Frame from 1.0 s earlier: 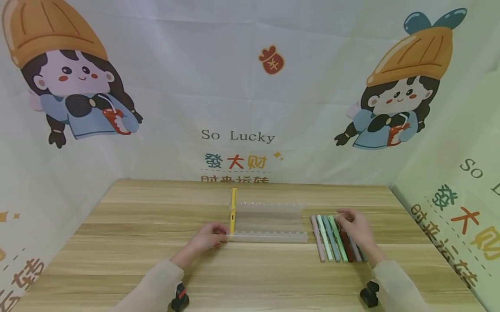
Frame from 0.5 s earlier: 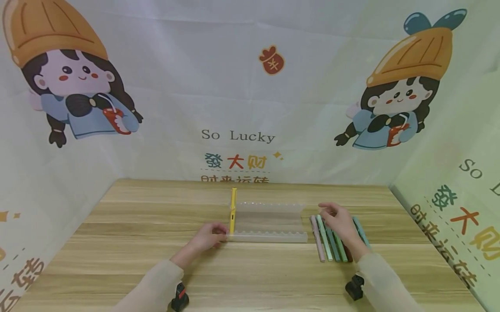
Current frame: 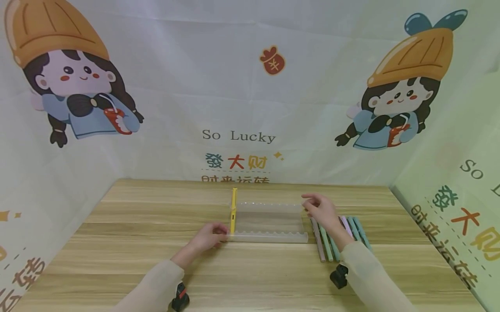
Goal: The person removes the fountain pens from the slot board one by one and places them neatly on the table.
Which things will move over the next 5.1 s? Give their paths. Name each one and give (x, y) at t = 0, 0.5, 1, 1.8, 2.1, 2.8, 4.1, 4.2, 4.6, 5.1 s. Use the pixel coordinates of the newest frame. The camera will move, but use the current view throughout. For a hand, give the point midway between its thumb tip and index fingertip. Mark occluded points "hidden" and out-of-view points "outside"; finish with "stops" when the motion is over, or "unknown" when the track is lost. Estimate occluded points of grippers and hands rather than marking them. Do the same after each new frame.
yellow fountain pen: (234, 211) (234, 211) (234, 211) (234, 211) (234, 211) (234, 212) (251, 205) (254, 205) (268, 207) (284, 211)
right hand: (293, 196) (276, 188) (261, 184) (235, 187) (232, 187) (231, 189) (247, 182) (249, 182) (261, 181) (275, 183)

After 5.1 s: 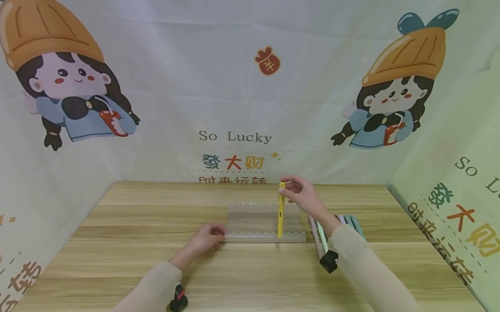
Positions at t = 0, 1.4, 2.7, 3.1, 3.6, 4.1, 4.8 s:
yellow fountain pen: (281, 211) (337, 220) (374, 234) (372, 238) stops
right hand: (272, 183) (322, 190) (348, 206) (349, 212) stops

